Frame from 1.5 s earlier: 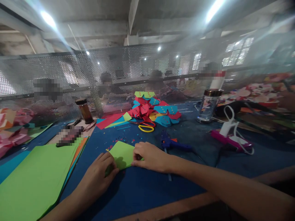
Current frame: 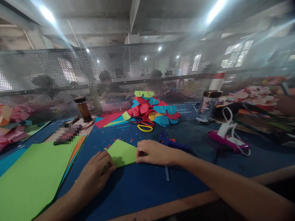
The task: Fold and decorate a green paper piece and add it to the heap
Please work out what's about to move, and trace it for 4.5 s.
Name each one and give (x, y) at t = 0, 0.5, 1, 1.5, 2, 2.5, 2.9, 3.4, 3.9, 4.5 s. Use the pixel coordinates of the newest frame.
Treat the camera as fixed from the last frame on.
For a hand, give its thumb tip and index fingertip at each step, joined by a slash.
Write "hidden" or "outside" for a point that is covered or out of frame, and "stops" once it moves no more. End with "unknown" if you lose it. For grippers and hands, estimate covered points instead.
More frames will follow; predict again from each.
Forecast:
left hand: (114, 165)/(112, 170) (114, 164)/(112, 169) (114, 164)/(111, 169) (113, 164)/(111, 170) (107, 166)/(107, 171) (99, 169)/(97, 174) (95, 171)/(93, 175) (87, 173)/(86, 176) (120, 164)/(120, 168) (120, 162)/(119, 167)
right hand: (137, 164)/(139, 161) (138, 163)/(140, 161) (141, 162)/(142, 159) (142, 161)/(143, 159) stops

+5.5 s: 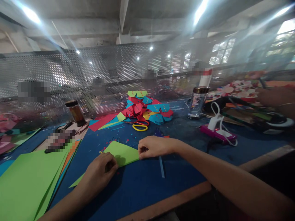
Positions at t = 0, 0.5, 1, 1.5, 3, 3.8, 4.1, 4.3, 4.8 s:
right hand: (141, 159)/(141, 158) (142, 159)/(141, 158) (143, 159)/(143, 158) (143, 159)/(143, 157) (145, 158)/(145, 157) (146, 157)/(148, 157) (147, 157)/(149, 157) stops

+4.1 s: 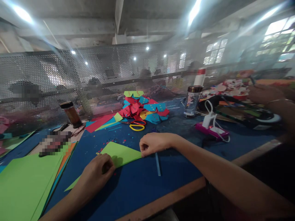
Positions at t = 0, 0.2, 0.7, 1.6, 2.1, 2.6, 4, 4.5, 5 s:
left hand: (113, 165)/(111, 170) (113, 165)/(111, 170) (113, 165)/(111, 170) (113, 165)/(111, 170) (112, 165)/(111, 169) (112, 165)/(112, 169) (112, 166)/(119, 169) stops
right hand: (144, 156)/(145, 156) (144, 156)/(146, 155) (145, 156)/(147, 155) (149, 153)/(145, 154) (130, 162)/(128, 156) (123, 163)/(126, 162) (123, 158)/(129, 159) (126, 160)/(130, 160) (127, 159)/(131, 159)

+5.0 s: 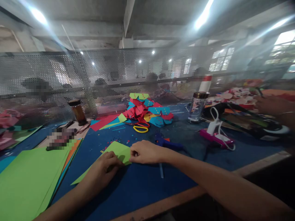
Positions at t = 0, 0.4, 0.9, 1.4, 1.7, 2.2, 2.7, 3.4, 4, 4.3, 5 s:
left hand: (117, 164)/(123, 168) (118, 164)/(123, 168) (117, 165)/(124, 168) (117, 164)/(124, 167) (117, 164)/(124, 168) (118, 164)/(124, 168) (117, 165)/(120, 167) (108, 167)/(108, 172) (97, 170)/(95, 176) (92, 171)/(90, 177) (83, 175)/(82, 179)
right hand: (131, 160)/(135, 159) (132, 161)/(136, 159) (137, 158)/(139, 157) (142, 158)/(141, 156) (146, 156)/(142, 156) (145, 151)/(141, 152) (124, 163)/(125, 161) (123, 164)/(127, 162) stops

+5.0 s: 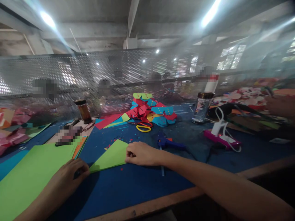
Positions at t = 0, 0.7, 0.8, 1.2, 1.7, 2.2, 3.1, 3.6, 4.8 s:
green folded paper triangle: (118, 153) (118, 154) (118, 154) (118, 154) (118, 154) (118, 153) (116, 153) (113, 149) (113, 149)
left hand: (88, 170)/(87, 174) (83, 171)/(81, 174) (83, 171)/(81, 175) (81, 172)/(79, 175) (82, 173)/(77, 175) (102, 168)/(102, 167) (110, 163)/(106, 168) stops
right hand: (126, 161)/(130, 160) (126, 161)/(130, 160) (126, 161)/(130, 160) (127, 161)/(130, 161) (126, 161)/(130, 160) (126, 161)/(130, 160) (121, 163)/(126, 161) (114, 166)/(116, 165) (116, 164)/(117, 163)

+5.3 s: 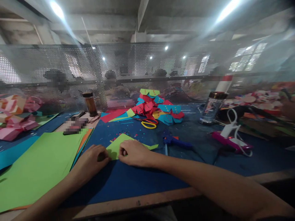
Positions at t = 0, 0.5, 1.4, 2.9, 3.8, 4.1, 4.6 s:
left hand: (109, 157)/(105, 160) (101, 158)/(98, 162) (97, 159)/(92, 163) (90, 160)/(90, 159) (112, 155)/(114, 158) stops

